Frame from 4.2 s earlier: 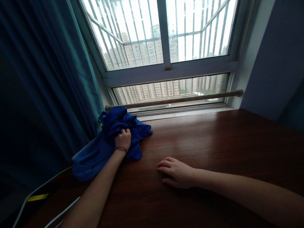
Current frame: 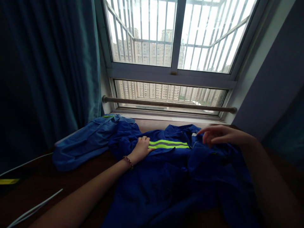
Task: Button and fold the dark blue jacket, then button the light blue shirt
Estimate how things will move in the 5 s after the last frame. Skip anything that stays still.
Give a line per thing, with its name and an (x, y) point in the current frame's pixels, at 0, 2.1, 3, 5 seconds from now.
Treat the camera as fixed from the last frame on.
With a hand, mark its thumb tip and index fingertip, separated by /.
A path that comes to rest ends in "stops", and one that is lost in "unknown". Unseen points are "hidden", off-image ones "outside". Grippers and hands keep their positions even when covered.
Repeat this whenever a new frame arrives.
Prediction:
dark blue jacket with reflective stripes: (178, 174) (176, 169) (177, 161) (175, 174)
left hand: (155, 146)/(151, 142) (155, 114)/(151, 113) (187, 200)/(195, 188) unknown
right hand: (212, 141)/(199, 134) (189, 140)/(188, 133) (186, 133)/(187, 130) (187, 134)/(187, 131)

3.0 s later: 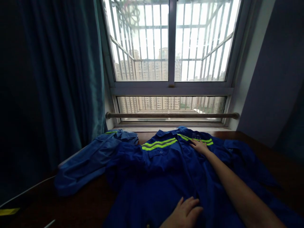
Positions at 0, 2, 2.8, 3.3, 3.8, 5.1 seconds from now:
dark blue jacket with reflective stripes: (183, 177) (183, 192) (189, 193) (188, 195) (183, 194) (183, 199)
right hand: (190, 144)/(190, 140) (191, 145)/(191, 142) (193, 151)/(194, 146) (195, 162)/(194, 153) (177, 142)/(174, 141) (178, 154)/(178, 155)

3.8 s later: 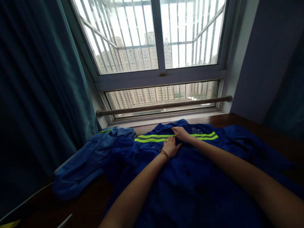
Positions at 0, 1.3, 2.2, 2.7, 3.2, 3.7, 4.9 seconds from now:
left hand: (182, 144)/(176, 137) (172, 141)/(173, 140) (171, 141)/(170, 141) (171, 141)/(170, 141) (171, 141)/(170, 141) (170, 140)/(171, 138) (174, 135)/(173, 133)
right hand: (174, 131)/(171, 131) (177, 143)/(177, 143) (174, 142)/(178, 141) (174, 145)/(178, 141) (178, 142)/(178, 141) (180, 132)/(179, 135) (178, 134)/(177, 129)

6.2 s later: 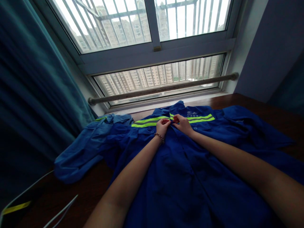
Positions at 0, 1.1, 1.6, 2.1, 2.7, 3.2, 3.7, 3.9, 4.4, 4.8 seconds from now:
left hand: (172, 121)/(169, 121) (173, 121)/(170, 121) (172, 121)/(169, 121) (171, 122)/(168, 121) (173, 123)/(170, 121) (170, 122)/(172, 123) (170, 121)/(172, 119) (170, 120)/(171, 117) (171, 120)/(170, 121) (173, 131)/(170, 129)
right hand: (174, 124)/(173, 120) (175, 123)/(174, 120) (174, 121)/(174, 119) (174, 123)/(174, 119) (174, 121)/(178, 118) (172, 127)/(173, 124) (175, 130)/(174, 126) (177, 128)/(177, 127) (177, 124)/(177, 126) (174, 126)/(175, 123)

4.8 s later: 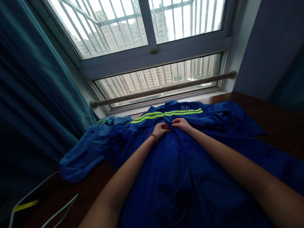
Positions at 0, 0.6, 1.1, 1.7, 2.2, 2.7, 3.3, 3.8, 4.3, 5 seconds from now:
right hand: (172, 126)/(173, 124) (171, 125)/(171, 126) (173, 125)/(173, 124) (172, 123)/(173, 123) (174, 119)/(174, 122) (170, 124)/(169, 126) (171, 124)/(169, 125) (169, 129)/(169, 129) stops

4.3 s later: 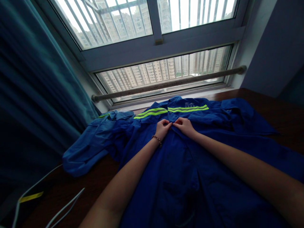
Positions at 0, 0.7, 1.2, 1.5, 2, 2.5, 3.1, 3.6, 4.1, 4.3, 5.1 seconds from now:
left hand: (173, 123)/(170, 124) (173, 124)/(171, 125) (173, 123)/(170, 124) (173, 124)/(171, 123) (174, 126)/(172, 123) (171, 124)/(172, 123) (170, 117)/(171, 115) (183, 130)/(184, 131) (180, 138)/(179, 135) (179, 139)/(178, 136) (179, 130)/(176, 129)
right hand: (174, 124)/(175, 124) (174, 126)/(174, 126) (174, 123)/(176, 125) (175, 123)/(177, 125) (175, 123)/(177, 124) (183, 138)/(185, 135) (182, 134)/(182, 131) (184, 132)/(185, 131) (184, 130)/(185, 129) (182, 129)/(183, 129) (184, 125)/(185, 122)

